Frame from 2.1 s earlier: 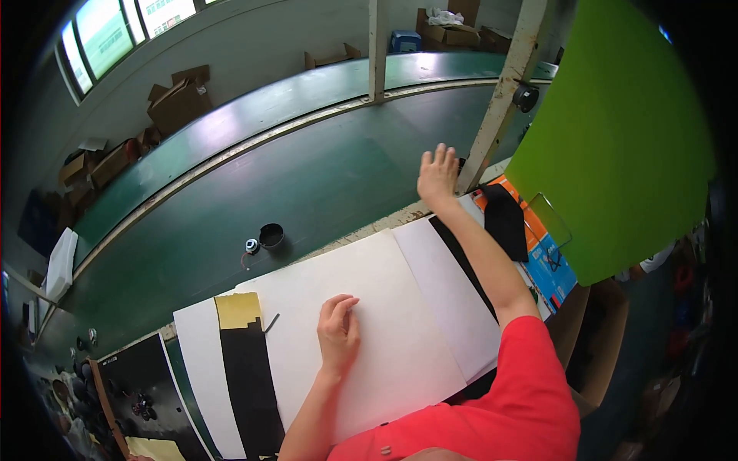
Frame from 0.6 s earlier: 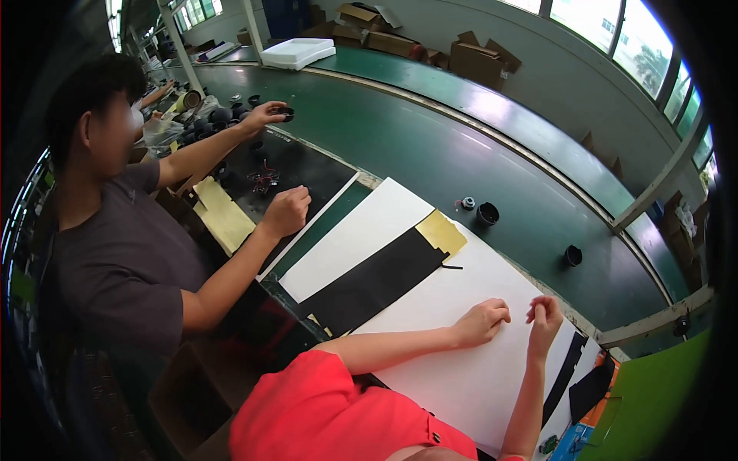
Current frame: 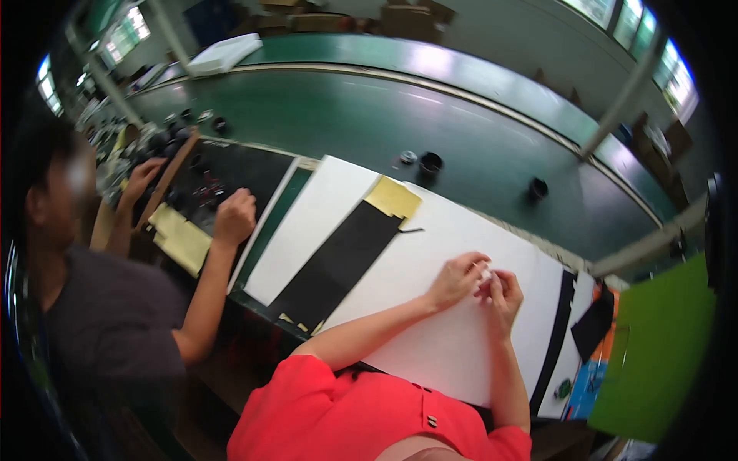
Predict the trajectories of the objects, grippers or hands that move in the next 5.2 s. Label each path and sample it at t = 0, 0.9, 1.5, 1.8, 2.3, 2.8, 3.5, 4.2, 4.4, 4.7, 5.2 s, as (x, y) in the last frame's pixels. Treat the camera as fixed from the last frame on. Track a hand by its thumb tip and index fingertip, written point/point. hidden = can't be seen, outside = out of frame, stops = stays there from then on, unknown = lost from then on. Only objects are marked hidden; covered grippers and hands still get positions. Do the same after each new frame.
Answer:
left hand: (482, 264)/(487, 262) (479, 281)/(483, 281) (478, 278)/(477, 279) (472, 276)/(471, 279) (469, 274)/(470, 276) (468, 272)/(472, 273) (470, 272)/(474, 274) (475, 274)/(482, 276) (467, 272)/(474, 273) (456, 264)/(461, 263) (455, 265)/(462, 264)
right hand: (496, 277)/(491, 275) (488, 283)/(482, 291) (482, 283)/(477, 289) (477, 283)/(473, 290) (476, 280)/(472, 285) (475, 282)/(471, 282) (475, 284)/(472, 281) stops

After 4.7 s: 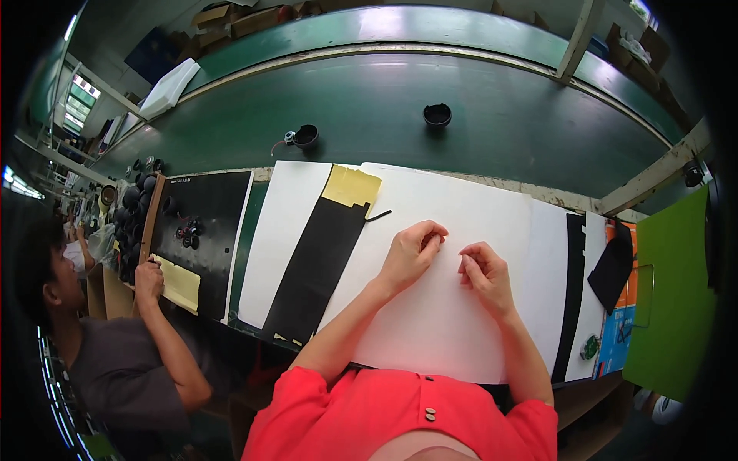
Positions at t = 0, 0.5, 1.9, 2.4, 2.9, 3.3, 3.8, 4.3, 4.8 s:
left hand: (437, 239)/(443, 236) (436, 240)/(444, 237) (358, 231)/(360, 211) stops
right hand: (466, 259)/(462, 258) (467, 259)/(463, 258) (398, 213)/(400, 212) (398, 214)/(400, 214) (400, 212)/(402, 214) (400, 213)/(403, 215) (398, 210)/(402, 208) (396, 212)/(400, 212) (406, 199)/(413, 202)

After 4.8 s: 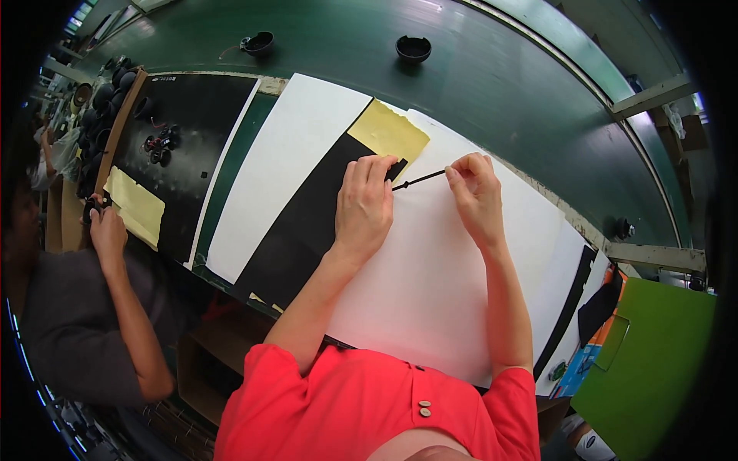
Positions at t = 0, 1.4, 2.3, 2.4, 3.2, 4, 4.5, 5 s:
left hand: (387, 186)/(394, 163) (399, 183)/(392, 160) (398, 153)/(394, 149) (398, 154)/(394, 151) (395, 154)/(391, 152) (394, 153)/(388, 150) (396, 142)/(391, 139) (555, 176)/(549, 173)
right hand: (451, 170)/(457, 176) (443, 157)/(465, 128) (458, 269)/(468, 246) (457, 269)/(468, 246) (458, 270)/(469, 248) (455, 269)/(468, 249) (455, 269)/(468, 247) (449, 265)/(463, 246)

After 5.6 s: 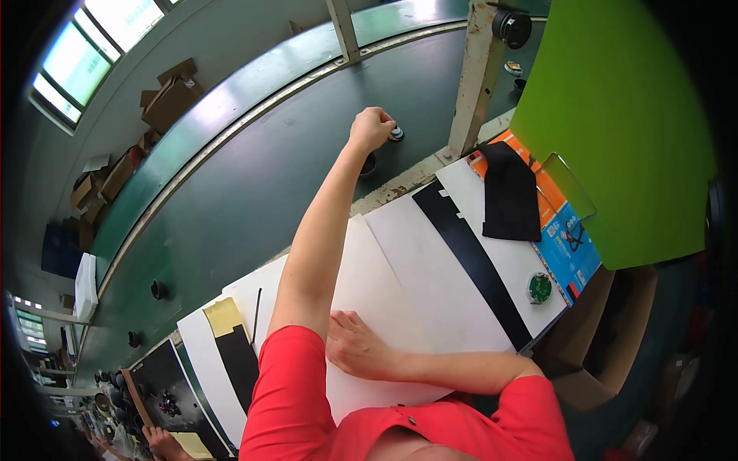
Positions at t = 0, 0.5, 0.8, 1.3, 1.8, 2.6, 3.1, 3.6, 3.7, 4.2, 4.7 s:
left hand: (392, 125)/(389, 126) (385, 133)/(381, 134) (378, 134)/(372, 130) (349, 137)/(353, 125) (310, 291)/(309, 276) (263, 366)/(224, 355) (293, 321)/(286, 306) (306, 300)/(314, 297) stops

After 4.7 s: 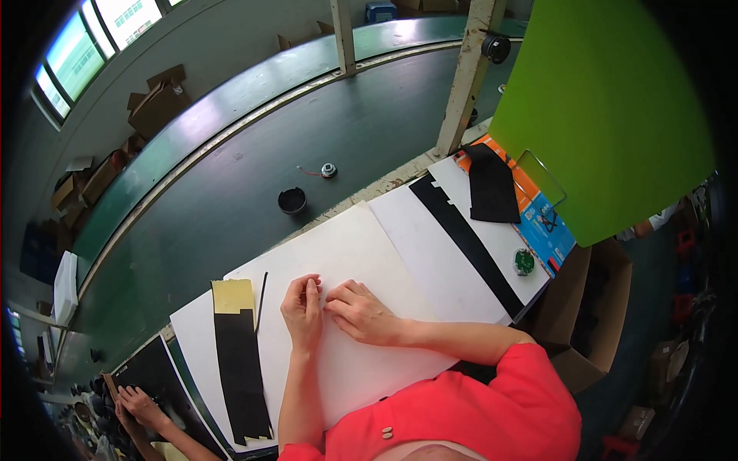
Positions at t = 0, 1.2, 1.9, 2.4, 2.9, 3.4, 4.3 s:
round circuit board assembly: hidden (445, 95) hidden hidden (278, 197) (294, 314) (299, 314)
left hand: (312, 283)/(318, 280) (313, 284)/(317, 280) (320, 288)/(324, 284) (316, 289)/(322, 286) (304, 285)/(307, 272) (305, 307)/(315, 283) (314, 307)/(320, 283)

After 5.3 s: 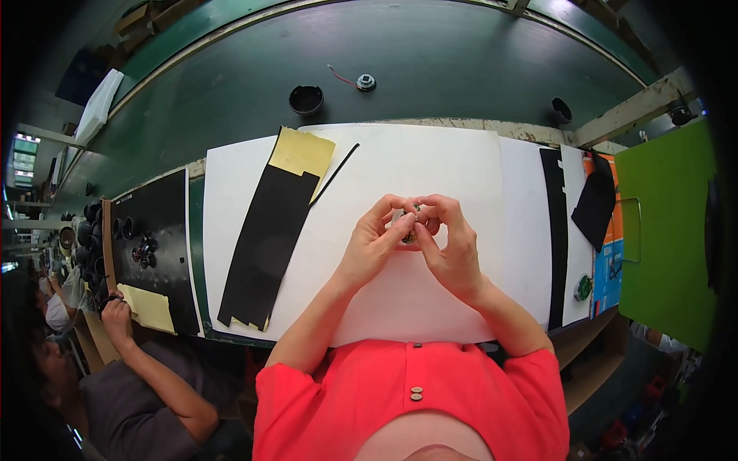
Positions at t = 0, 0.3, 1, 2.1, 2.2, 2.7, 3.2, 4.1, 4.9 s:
left hand: (411, 217)/(416, 214) (408, 215)/(414, 214) (396, 204)/(426, 195) (389, 198)/(435, 223) (389, 199)/(435, 223) (390, 201)/(434, 221) (392, 203)/(434, 223) (396, 206)/(433, 219) (393, 206)/(429, 217)
right hand: (420, 225)/(425, 202) (419, 224)/(420, 222) (410, 241)/(414, 248) (411, 250)/(416, 254) (411, 251)/(416, 255) (411, 251)/(414, 254) (410, 253)/(415, 256) (410, 247)/(413, 252) (408, 244)/(408, 250)

